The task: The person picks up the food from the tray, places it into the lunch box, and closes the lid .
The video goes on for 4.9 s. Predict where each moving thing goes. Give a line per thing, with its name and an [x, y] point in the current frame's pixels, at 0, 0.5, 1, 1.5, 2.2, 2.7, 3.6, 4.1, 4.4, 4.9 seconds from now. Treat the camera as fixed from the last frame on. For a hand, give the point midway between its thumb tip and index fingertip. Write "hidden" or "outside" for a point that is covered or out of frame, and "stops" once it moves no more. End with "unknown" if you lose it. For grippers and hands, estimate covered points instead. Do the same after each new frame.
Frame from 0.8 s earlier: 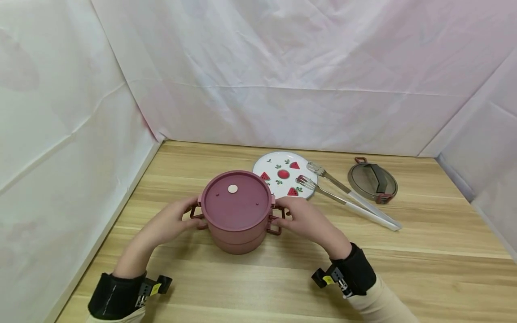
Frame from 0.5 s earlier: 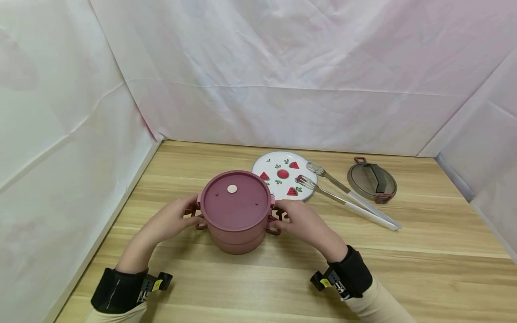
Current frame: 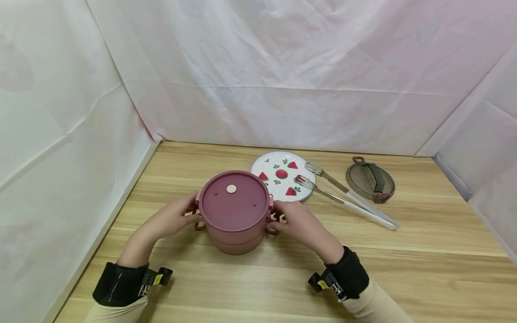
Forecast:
left hand: [205, 207] [203, 209] [197, 199] [204, 193] [202, 193] [196, 194] [203, 212] [203, 212] [198, 202] [205, 197]
right hand: [266, 220] [267, 218] [270, 208] [267, 199] [273, 197] [277, 199] [266, 219] [266, 219] [269, 210] [263, 202]

